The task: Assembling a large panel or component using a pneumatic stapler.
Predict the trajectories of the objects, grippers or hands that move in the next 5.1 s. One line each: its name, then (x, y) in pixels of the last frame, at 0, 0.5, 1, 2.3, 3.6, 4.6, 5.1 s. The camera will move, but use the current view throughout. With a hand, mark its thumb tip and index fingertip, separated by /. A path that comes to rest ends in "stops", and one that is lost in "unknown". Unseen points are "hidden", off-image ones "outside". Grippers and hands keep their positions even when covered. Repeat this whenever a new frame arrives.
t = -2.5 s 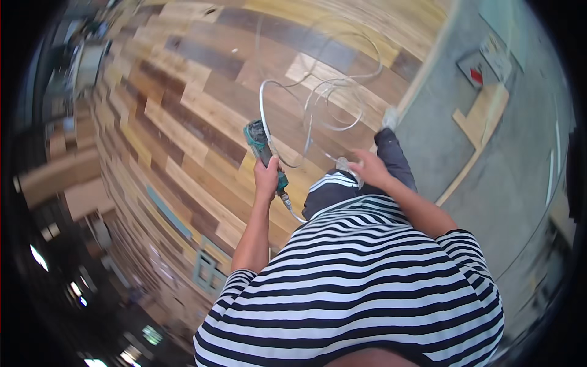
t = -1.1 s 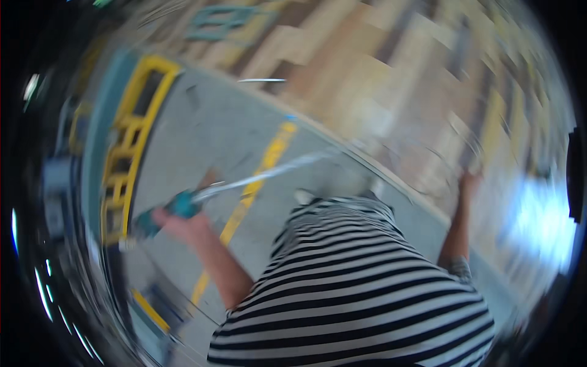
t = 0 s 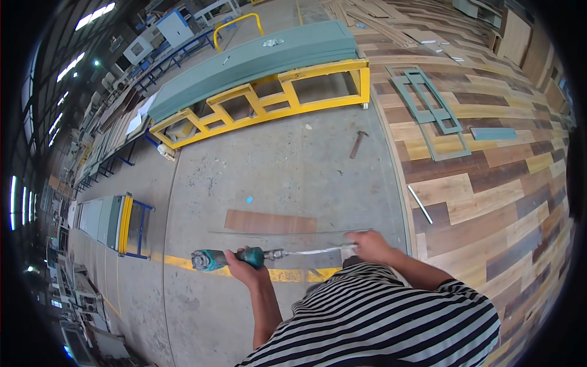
teal pneumatic stapler: (226, 259) (213, 194) (202, 104) (256, 55) stops
white air hose: (321, 250) (315, 177) (281, 128) (230, 37) stops
left hand: (226, 250)/(234, 251) (213, 188)/(220, 190) (208, 101)/(210, 105) (260, 56)/(256, 56) (234, 70)/(238, 63) (238, 66)/(239, 61) (238, 64)/(239, 60)
right hand: (352, 249)/(346, 239) (364, 205)/(369, 204) (337, 154)/(344, 162) (254, 56)/(256, 53) (250, 62)/(254, 60) (246, 64)/(250, 62) (244, 63)/(248, 61)

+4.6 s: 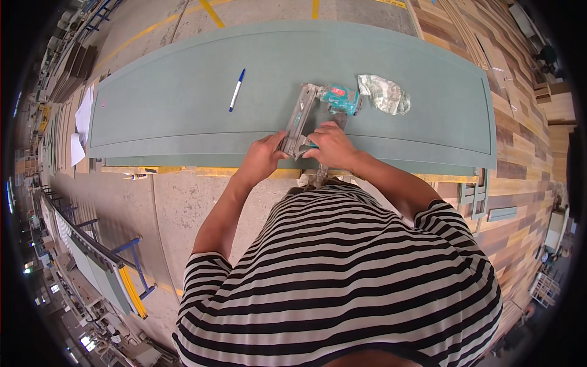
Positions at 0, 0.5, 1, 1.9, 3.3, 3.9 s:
white air hose: (316, 183) (316, 183) (388, 187) (425, 255) (290, 211) (290, 211)
left hand: (284, 156)/(284, 133) (280, 140)/(279, 123) (346, 160)/(351, 148) (303, 208)/(308, 199) (417, 171)/(415, 162) (456, 165)/(461, 152)
right hand: (305, 157)/(314, 143) (296, 141)/(306, 127) (367, 190)/(370, 186) (405, 255)/(403, 257) (474, 186)/(478, 182) (478, 169)/(484, 162)

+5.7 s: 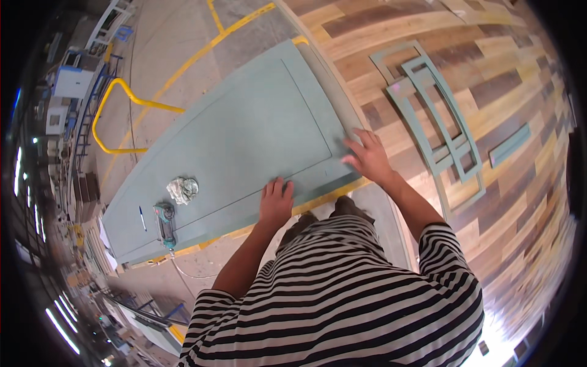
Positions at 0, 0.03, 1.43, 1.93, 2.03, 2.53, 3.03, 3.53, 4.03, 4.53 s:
left hand: (291, 199)/(291, 182) (292, 199)/(290, 182) (296, 204)/(296, 186) (296, 202)/(296, 186) (294, 202)/(295, 187) (298, 197)/(298, 182) (297, 189)/(294, 178) (254, 214)/(245, 203) (262, 214)/(257, 203) (298, 191)/(301, 173)
right hand: (346, 158)/(347, 144) (341, 148)/(341, 133) (273, 70)/(262, 60) (275, 70)/(264, 60) (272, 71)/(261, 61) (278, 72)/(266, 60) (316, 179)/(305, 166) (326, 176)/(314, 166) (360, 175)/(366, 163) (354, 167)/(353, 156)

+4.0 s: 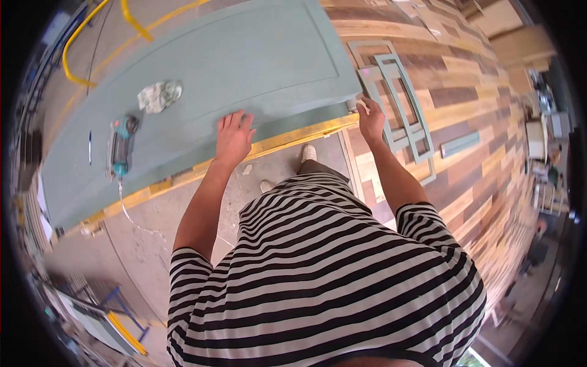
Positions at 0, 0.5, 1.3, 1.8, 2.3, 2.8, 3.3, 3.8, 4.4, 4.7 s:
teal pneumatic stapler: (120, 147) (120, 147) (120, 147) (120, 147) (120, 147) (120, 147) (120, 147) (125, 141) (162, 85) (300, 75)
white air hose: (144, 228) (144, 228) (144, 228) (144, 228) (144, 228) (144, 228) (144, 228) (158, 209) (180, 184) (239, 161)
left hand: (252, 131)/(250, 115) (296, 110)/(302, 93) (294, 111)/(299, 96) (294, 111)/(300, 96) (296, 110)/(301, 96) (294, 113)/(297, 98) (162, 133)/(149, 123) (127, 148)/(117, 131) (162, 83)/(160, 89) (297, 78)/(289, 82)
right hand: (356, 106)/(361, 97) (350, 99)/(352, 88) (348, 101)/(348, 90) (352, 100)/(348, 91) (351, 100)/(350, 91) (350, 101)/(347, 92) (362, 101)/(358, 94) (362, 106)/(356, 92) (350, 101)/(353, 95) (347, 98)/(348, 96)

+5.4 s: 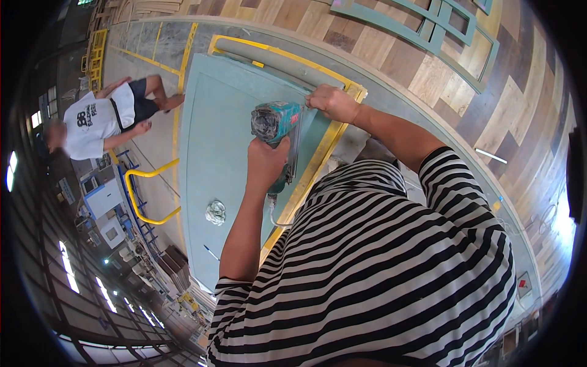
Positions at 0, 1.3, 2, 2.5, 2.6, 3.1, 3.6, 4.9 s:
teal pneumatic stapler: (278, 139) (263, 147) (255, 173) (248, 241) (251, 249) (254, 251) (255, 226) (254, 173)
white air hose: (278, 223) (278, 239) (276, 257) (270, 295) (271, 298) (273, 295) (269, 279) (244, 249)
left hand: (288, 139)/(285, 150) (269, 143)/(270, 149) (261, 170)/(262, 174) (253, 237)/(254, 233) (257, 244)/(258, 241) (260, 246)/(262, 243) (262, 222)/(265, 224) (248, 181)/(247, 169)
right hand: (318, 107)/(313, 106) (318, 105)/(312, 103) (318, 112)/(309, 105) (291, 160)/(273, 156) (290, 161)/(272, 158) (287, 163)/(272, 156) (287, 167)/(273, 161) (271, 196)/(260, 189)

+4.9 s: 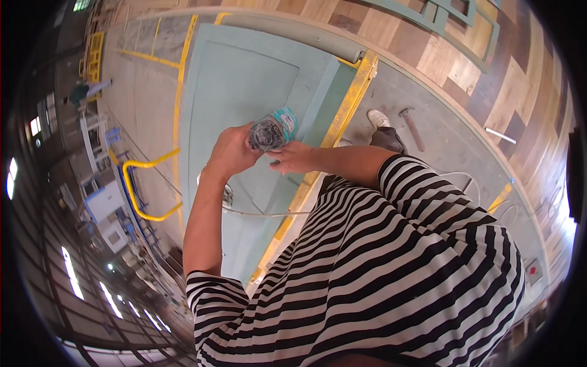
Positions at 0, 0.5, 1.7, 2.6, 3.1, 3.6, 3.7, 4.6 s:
teal pneumatic stapler: (270, 134) (266, 120) (271, 118) (246, 131) (258, 116) (259, 114) (258, 112) (282, 81)
white air hose: (266, 214) (248, 217) (249, 219) (248, 225) (257, 227) (253, 227) (252, 225) (259, 213)
left hand: (262, 146)/(261, 131) (258, 138)/(255, 131) (266, 135)/(259, 129) (243, 150)/(237, 147) (258, 132)/(252, 131) (259, 128)/(252, 129) (259, 123)/(253, 125) (285, 94)/(276, 96)

